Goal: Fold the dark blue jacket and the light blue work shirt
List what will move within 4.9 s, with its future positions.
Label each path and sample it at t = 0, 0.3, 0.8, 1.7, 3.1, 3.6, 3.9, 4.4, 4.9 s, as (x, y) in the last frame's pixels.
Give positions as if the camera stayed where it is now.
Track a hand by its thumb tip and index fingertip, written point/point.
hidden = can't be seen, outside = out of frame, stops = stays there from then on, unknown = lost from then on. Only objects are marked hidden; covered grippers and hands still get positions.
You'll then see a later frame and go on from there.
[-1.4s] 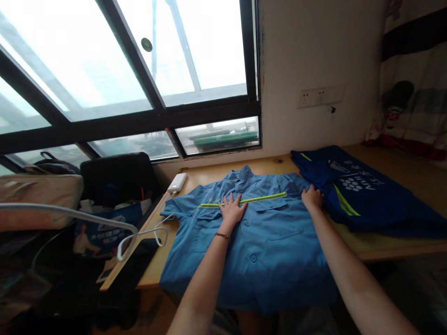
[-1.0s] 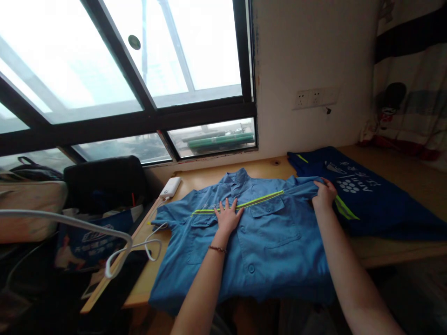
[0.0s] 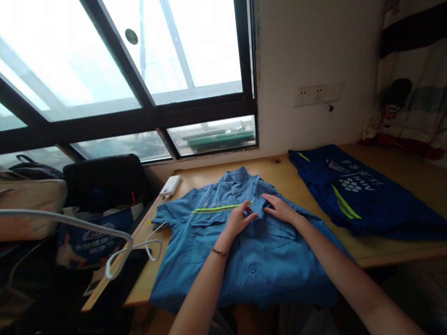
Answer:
right hand: (264, 209)/(261, 195) (261, 221)/(258, 200) unknown

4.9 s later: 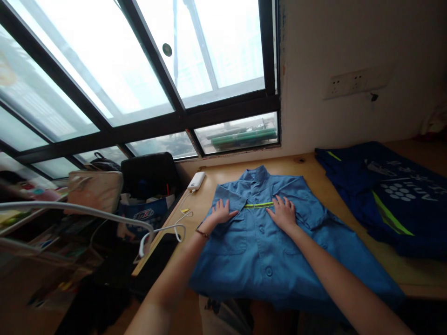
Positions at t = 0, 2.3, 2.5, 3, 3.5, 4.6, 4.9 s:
light blue work shirt: (264, 238) (275, 202) (277, 210) (282, 215) (278, 217) stops
left hand: (236, 207)/(227, 200) (224, 189)/(224, 185) (221, 220)/(226, 215) (214, 224)/(221, 218) (213, 238)/(218, 236) (251, 227)/(250, 236) (256, 229)/(252, 217)
right hand: (268, 208)/(273, 199) (323, 173)/(321, 168) (341, 217)/(327, 214) (362, 217)/(345, 213) (368, 244)/(351, 236) (292, 225)/(297, 230) (288, 228)/(292, 218)

